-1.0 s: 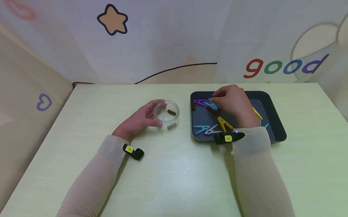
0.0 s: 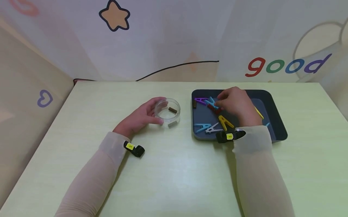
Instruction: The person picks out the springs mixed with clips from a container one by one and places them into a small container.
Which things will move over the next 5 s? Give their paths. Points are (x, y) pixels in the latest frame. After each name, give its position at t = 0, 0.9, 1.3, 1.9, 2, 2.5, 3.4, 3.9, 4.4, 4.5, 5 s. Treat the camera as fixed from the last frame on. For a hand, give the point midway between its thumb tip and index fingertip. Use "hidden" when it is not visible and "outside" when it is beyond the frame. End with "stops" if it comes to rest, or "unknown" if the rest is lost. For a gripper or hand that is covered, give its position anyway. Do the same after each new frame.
right hand: (215, 103) (216, 104) (216, 106) (215, 110) (216, 110) (217, 113) (219, 112) (218, 110) (218, 107) (217, 106) (212, 103)

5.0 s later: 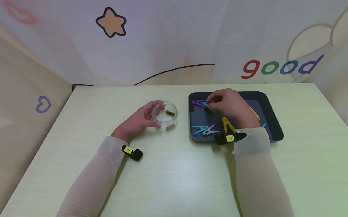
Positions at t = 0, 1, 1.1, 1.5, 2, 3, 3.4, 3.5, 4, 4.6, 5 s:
red coil spring: hidden hidden hidden hidden hidden (177, 107) (174, 109) (174, 109) (169, 112) (166, 115) (163, 116)
right hand: (208, 105) (200, 101) (199, 100) (195, 99) (190, 99) (179, 103) (176, 105) (176, 105) (172, 109) (169, 111) (167, 113)

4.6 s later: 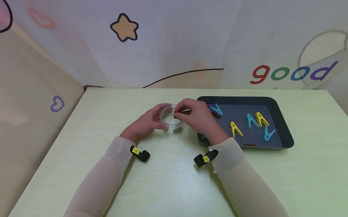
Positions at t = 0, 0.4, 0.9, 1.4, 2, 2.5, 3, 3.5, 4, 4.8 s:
right hand: (177, 114) (175, 115) (173, 116) (172, 118) (173, 117) (175, 114) (179, 110) (182, 108) (186, 105) (192, 103)

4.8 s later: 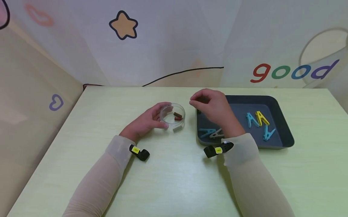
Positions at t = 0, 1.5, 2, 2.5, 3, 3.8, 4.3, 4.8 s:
right hand: (192, 102) (203, 99) (205, 100) (207, 101) (208, 101) (208, 103) (208, 109) (210, 114)

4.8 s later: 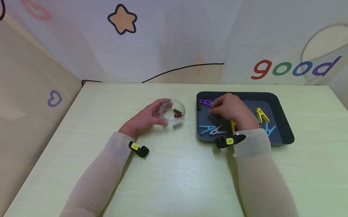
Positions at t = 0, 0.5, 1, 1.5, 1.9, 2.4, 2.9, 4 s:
dark brown coil spring: (214, 115) (210, 118) (207, 120) hidden hidden hidden hidden hidden
right hand: (210, 111) (207, 115) (205, 117) (206, 113) (205, 112) (206, 108) (206, 106) (204, 103)

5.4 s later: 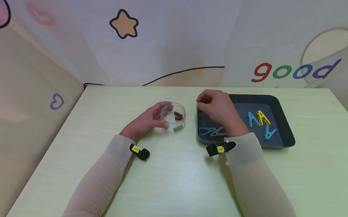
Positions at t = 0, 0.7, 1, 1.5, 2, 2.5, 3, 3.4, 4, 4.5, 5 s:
dark brown coil spring: hidden (197, 110) (196, 109) (194, 108) (192, 108) (189, 108) (186, 108) (185, 109) (181, 111) (179, 111) (177, 112)

